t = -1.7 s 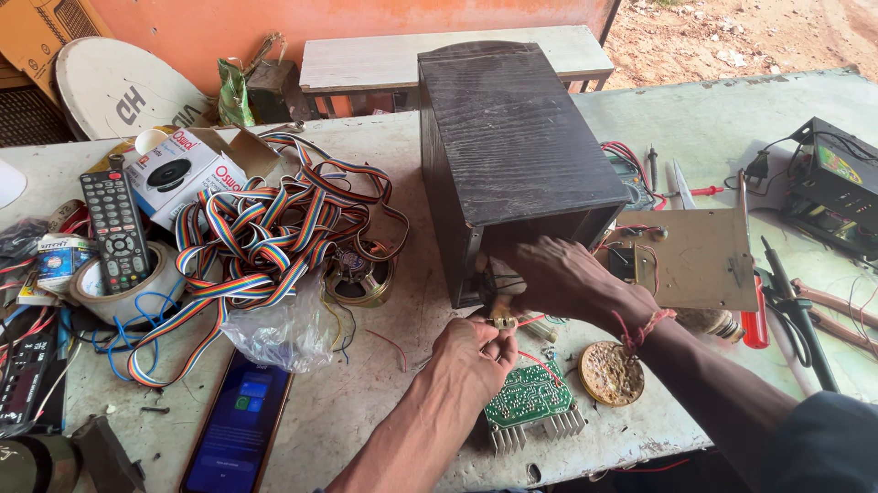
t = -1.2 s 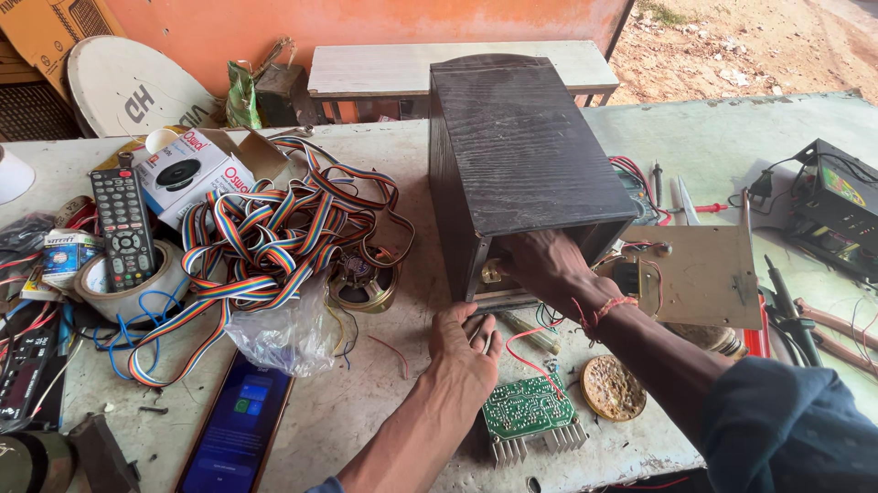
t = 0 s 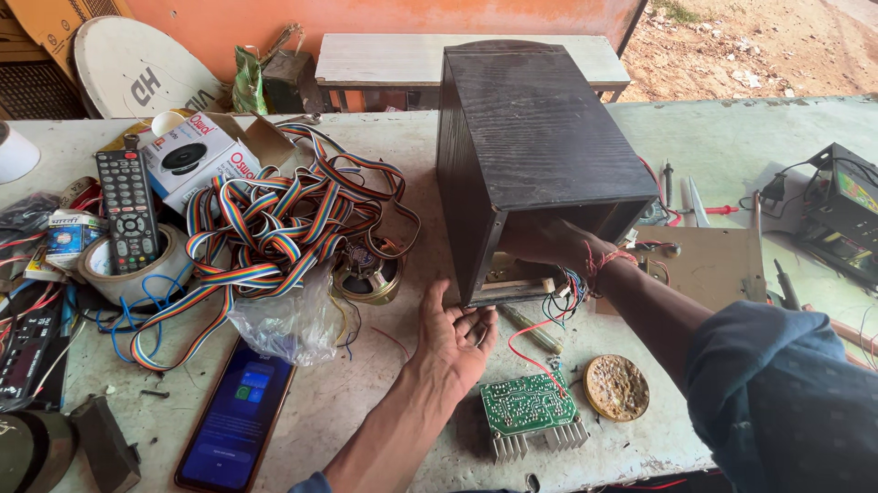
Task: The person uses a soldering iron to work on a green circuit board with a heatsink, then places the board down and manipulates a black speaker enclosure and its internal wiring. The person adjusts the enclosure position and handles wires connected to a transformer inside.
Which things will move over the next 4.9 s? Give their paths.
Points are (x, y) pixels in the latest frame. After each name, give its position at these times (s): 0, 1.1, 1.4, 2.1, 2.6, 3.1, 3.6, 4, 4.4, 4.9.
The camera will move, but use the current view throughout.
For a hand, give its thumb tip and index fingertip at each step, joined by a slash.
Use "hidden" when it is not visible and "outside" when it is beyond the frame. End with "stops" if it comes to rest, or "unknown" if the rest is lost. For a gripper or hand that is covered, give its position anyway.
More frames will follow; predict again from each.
left hand: (442, 279)/(474, 302) (455, 221)/(478, 235) (450, 220)/(474, 223) (447, 226)/(472, 227) (452, 222)/(482, 227) stops
right hand: (498, 237)/(494, 229) (509, 244)/(515, 227) (508, 252)/(514, 232) (503, 241)/(512, 214) (496, 283)/(504, 260) (497, 280)/(501, 260) (497, 275)/(504, 243) (510, 264)/(524, 218) (508, 267)/(526, 211) (502, 268)/(524, 203)

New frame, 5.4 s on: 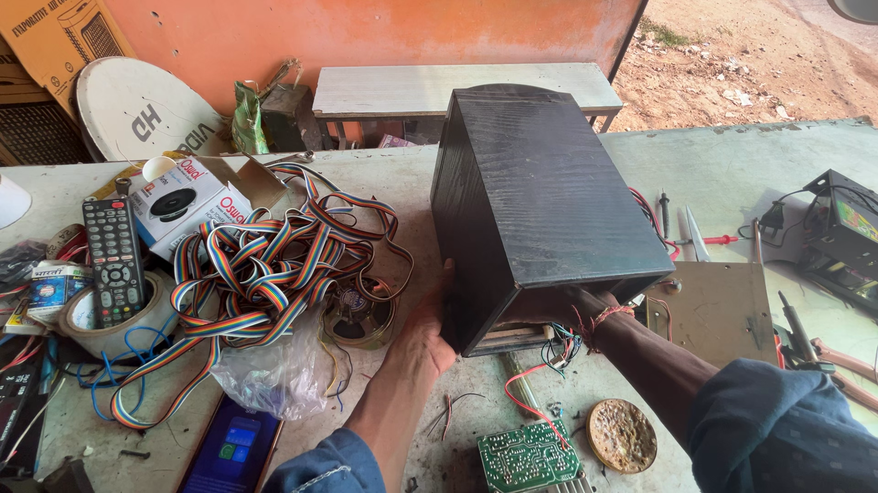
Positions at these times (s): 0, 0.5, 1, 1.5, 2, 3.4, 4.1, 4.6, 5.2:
black speaker enclosure: (538, 216) (538, 214) (541, 207) (541, 204) (533, 197) (540, 204) (543, 207) (538, 205) (555, 202)
left hand: (449, 265)/(477, 265) (450, 262)/(475, 261) (449, 257)/(474, 259) (448, 255)/(472, 257) (444, 243)/(470, 253) (450, 244)/(483, 249) (449, 243)/(488, 251) (439, 244)/(481, 244) (446, 277)/(431, 263)
right hand: (501, 314)/(526, 234) (500, 300)/(524, 229) (506, 295)/(528, 231) (498, 308)/(514, 249) (486, 298)/(495, 249) (513, 300)/(513, 272) (511, 285)/(509, 268) (498, 371)/(505, 352) (375, 277)/(364, 276)

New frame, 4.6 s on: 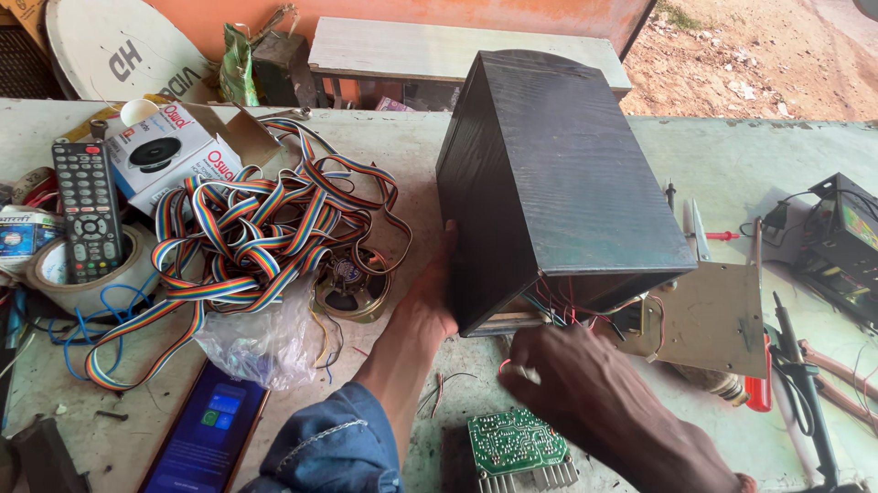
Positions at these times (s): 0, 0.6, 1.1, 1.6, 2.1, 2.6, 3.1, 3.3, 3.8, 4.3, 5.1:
black speaker enclosure: (553, 192) (566, 189) (556, 185) (553, 189) (552, 193) (551, 195) (554, 199) (547, 211) (560, 209) (559, 211) (577, 201)
left hand: (446, 225)/(489, 228) (447, 258)/(431, 243) (455, 232)/(432, 254) (397, 254)/(412, 237) (439, 243)/(481, 246) (447, 234)/(492, 238) (450, 242)/(489, 250) (448, 246)/(486, 253) (461, 240)/(503, 246) (456, 242)/(497, 247) (470, 226)/(500, 236)
right hand: (506, 363)/(513, 344) (378, 255)/(366, 253) (358, 258)/(368, 261) (362, 260)/(362, 245) (421, 373)/(457, 395) (534, 259)/(532, 257) (508, 269)/(505, 263) (498, 278)/(493, 272) (479, 231)/(471, 228) (491, 215)/(479, 211) (506, 218)/(494, 211)

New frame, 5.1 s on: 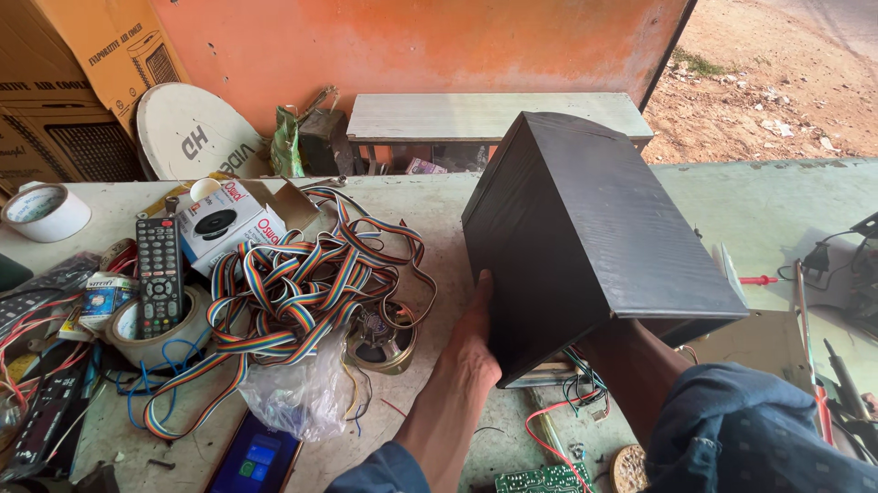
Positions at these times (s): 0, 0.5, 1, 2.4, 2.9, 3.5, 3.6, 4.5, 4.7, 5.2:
right hand: (518, 265)/(507, 260) (516, 265)/(506, 259) (514, 266)/(503, 257) (508, 288)/(503, 273) (506, 282)/(500, 270) (520, 270)/(511, 261) (506, 281)/(499, 271) (520, 266)/(509, 254) stops

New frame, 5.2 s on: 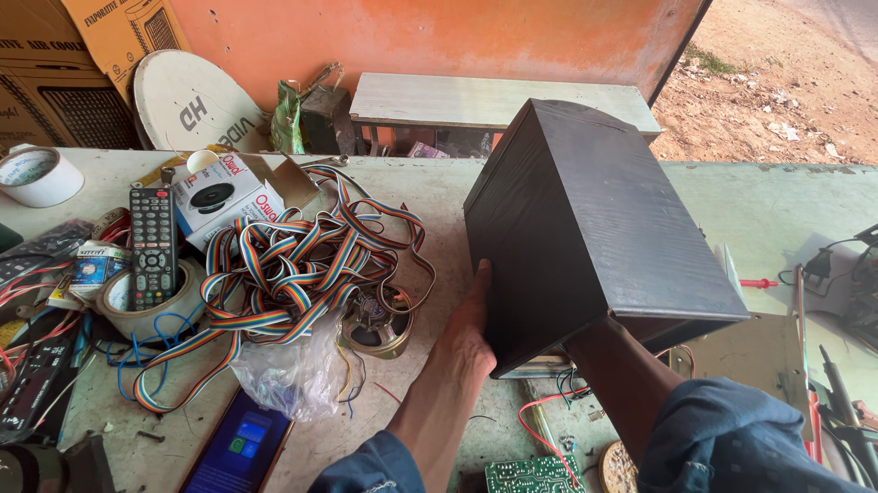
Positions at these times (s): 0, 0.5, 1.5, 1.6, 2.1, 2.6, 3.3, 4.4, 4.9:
right hand: (524, 259)/(516, 246) (511, 272)/(507, 255) (572, 328)/(564, 317) (577, 332)/(563, 321) (559, 343)/(557, 337) (552, 333)/(553, 335) (551, 324)/(550, 313) (558, 347)/(564, 343) (556, 345)/(561, 339)

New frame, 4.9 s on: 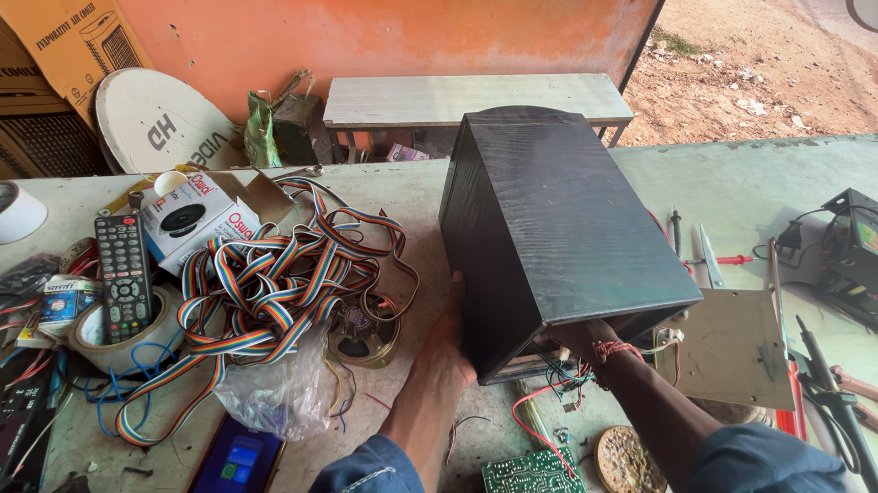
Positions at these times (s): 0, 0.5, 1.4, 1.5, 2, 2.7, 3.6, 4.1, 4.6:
right hand: (544, 341)/(548, 335) (539, 338)/(542, 332) (546, 336)/(539, 335) (546, 330)/(550, 327) (549, 344)/(554, 344) (530, 322)/(529, 309) (533, 330)/(533, 321) (521, 308)/(518, 287) unknown

